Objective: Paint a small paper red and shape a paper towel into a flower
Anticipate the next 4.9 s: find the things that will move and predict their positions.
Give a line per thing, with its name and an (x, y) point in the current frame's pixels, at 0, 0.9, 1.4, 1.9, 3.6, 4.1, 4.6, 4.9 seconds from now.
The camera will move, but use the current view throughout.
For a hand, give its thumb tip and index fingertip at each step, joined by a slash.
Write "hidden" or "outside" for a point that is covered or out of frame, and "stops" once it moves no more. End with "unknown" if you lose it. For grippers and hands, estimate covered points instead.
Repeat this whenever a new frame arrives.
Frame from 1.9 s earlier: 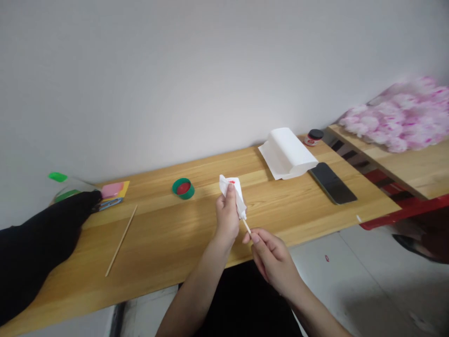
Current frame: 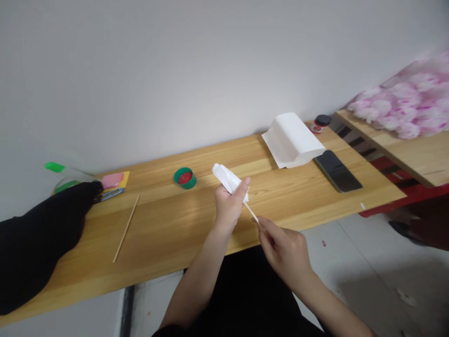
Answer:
red-stained folded white tissue: (228, 179) (230, 181) (221, 180) (229, 184) (240, 210) (237, 211) (235, 209) (233, 207)
wooden stick with red-stained tip: (250, 212) (257, 215) (256, 215) (263, 211) (270, 221) (267, 225) (261, 226) (259, 219)
left hand: (249, 178)/(239, 192) (249, 178)/(243, 190) (242, 175)/(237, 186) (229, 178)/(237, 193) (249, 218)/(249, 215) (250, 219)/(250, 213) (250, 215)/(250, 210) (248, 210)/(251, 212)
right hand: (260, 228)/(252, 221) (268, 226)/(258, 235) (275, 239)/(263, 237) (279, 236)/(267, 235) (304, 241)/(286, 230) (297, 244)/(283, 234) (291, 247)/(287, 248) (291, 242)/(283, 241)

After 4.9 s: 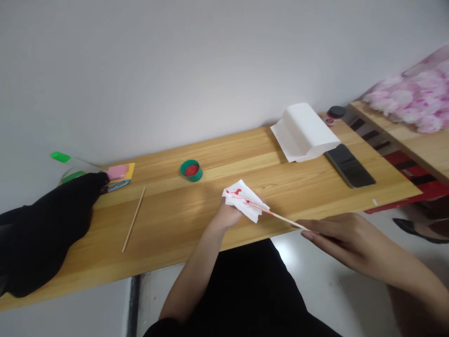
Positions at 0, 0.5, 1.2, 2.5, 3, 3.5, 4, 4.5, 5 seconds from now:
red-stained folded white tissue: (244, 200) (245, 201) (249, 197) (248, 208) (244, 208) (205, 200) (196, 202) (175, 200) (171, 202)
wooden stick with red-stained tip: (271, 213) (270, 214) (275, 209) (276, 225) (275, 226) (270, 213) (226, 180) (185, 150) (166, 151)
green cap with red paint: (191, 170) (191, 170) (191, 170) (191, 170) (191, 170) (191, 170) (191, 170) (190, 170) (180, 166)
left hand: (260, 204)/(263, 205) (262, 203)/(262, 205) (262, 205)/(263, 206) (265, 219)/(262, 216) (256, 212)/(254, 215) (216, 199)/(216, 200) (203, 206)/(202, 201) (181, 205)/(179, 197) (175, 207)/(174, 199)
right hand: (306, 236)/(296, 236) (304, 237)/(298, 239) (302, 232)/(296, 236) (281, 230)/(285, 244) (281, 231)/(290, 252) (290, 229)/(295, 251) (238, 197)/(233, 197) (192, 182)/(192, 156) (179, 175)/(175, 153)

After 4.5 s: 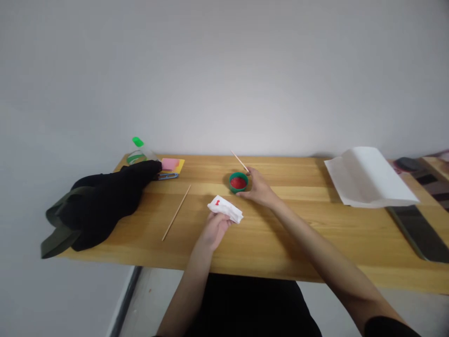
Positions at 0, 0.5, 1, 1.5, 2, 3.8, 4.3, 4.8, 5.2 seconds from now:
red-stained folded white tissue: (225, 209) (218, 209) (216, 209) (217, 210) (216, 209) (180, 240) (177, 231) (224, 227) (255, 231)
wooden stick with red-stained tip: (241, 163) (225, 159) (188, 152) (185, 149) (188, 157) (197, 162) stops
plain wooden stick: (176, 213) (176, 213) (176, 213) (176, 213) (176, 213) hidden (148, 206) stops
green cap with red paint: (239, 183) (231, 176) (196, 166) (192, 164) stops
left hand: (231, 216)/(229, 208) (223, 215)/(221, 207) (220, 215)/(218, 209) (220, 214)/(217, 209) (221, 214)/(218, 209) (184, 245)/(185, 241) (181, 239)/(182, 231) (222, 235)/(225, 220) (248, 229)/(246, 220)
right hand: (238, 194)/(243, 170) (227, 184)/(229, 162) (194, 174)/(194, 155) (192, 160)/(195, 153) (205, 162)/(198, 162) unknown

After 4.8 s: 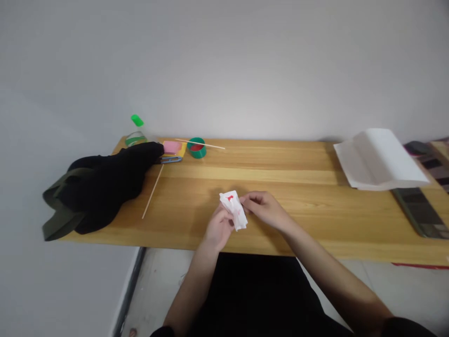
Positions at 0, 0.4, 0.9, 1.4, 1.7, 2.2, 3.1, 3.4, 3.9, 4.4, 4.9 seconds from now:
red-stained folded white tissue: (234, 209) (283, 215) (303, 227) (306, 227) (306, 228) (315, 231) (335, 259) (342, 253) (340, 253) (328, 244) (321, 239)
left hand: (233, 216)/(235, 202) (260, 210)/(257, 202) (279, 217)/(271, 216) (276, 217)/(272, 219) (277, 218)/(272, 223) (272, 222)/(268, 220) (266, 211)/(270, 226) (260, 226)/(271, 237) (269, 240)/(271, 232) (273, 238)/(271, 226) (269, 232)/(268, 226)
right hand: (240, 199)/(240, 209) (272, 207)/(269, 212) (281, 217)/(278, 218) (283, 219)/(280, 221) (282, 220)/(279, 222) (294, 215)/(292, 219) (305, 238)/(307, 247) (312, 238)/(306, 245) (312, 240)/(301, 242) (308, 232)/(300, 237) (307, 228)/(296, 225)

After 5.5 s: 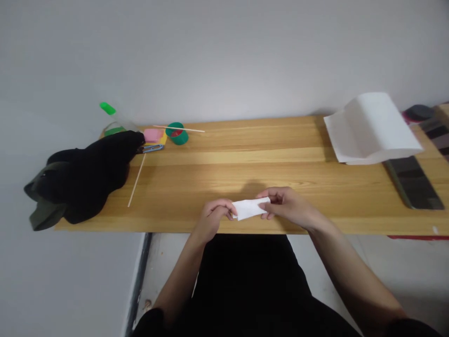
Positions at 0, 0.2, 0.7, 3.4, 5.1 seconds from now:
red-stained folded white tissue: (250, 208) (239, 217) (195, 213) (148, 168) (148, 168)
white paper towel roll: (377, 126) (377, 126) (377, 126) (314, 172) hidden
white paper towel sheet: hidden hidden hidden (259, 182) (211, 214)
left hand: (229, 208)/(235, 214) (235, 208)/(232, 207) (200, 211)/(203, 219) (247, 165)/(250, 166) (196, 185)/(201, 187)
right hand: (256, 207)/(255, 204) (244, 212)/(243, 211) (196, 209)/(205, 208) (340, 165)/(314, 172) unknown

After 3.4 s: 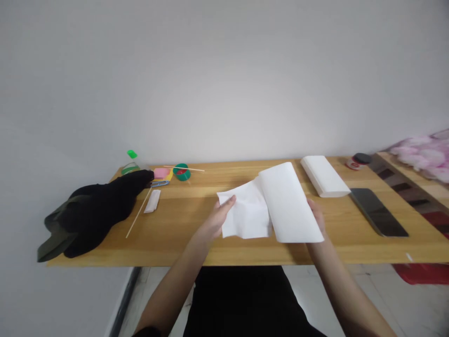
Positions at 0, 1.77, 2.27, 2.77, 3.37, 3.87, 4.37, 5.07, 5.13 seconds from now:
white paper towel roll: (290, 203) hidden hidden (316, 197) (306, 194) (296, 199) (311, 176) (334, 169) (334, 169)
white paper towel sheet: (246, 211) (206, 243) (215, 237) (213, 221) stops
left hand: (236, 196)/(239, 198) (195, 214)/(199, 217) (204, 213)/(203, 215) (244, 199)/(252, 207) (284, 207)/(282, 190) (294, 220)/(294, 212) (295, 225)/(303, 229) (247, 221)/(256, 217) (247, 222)/(256, 218)

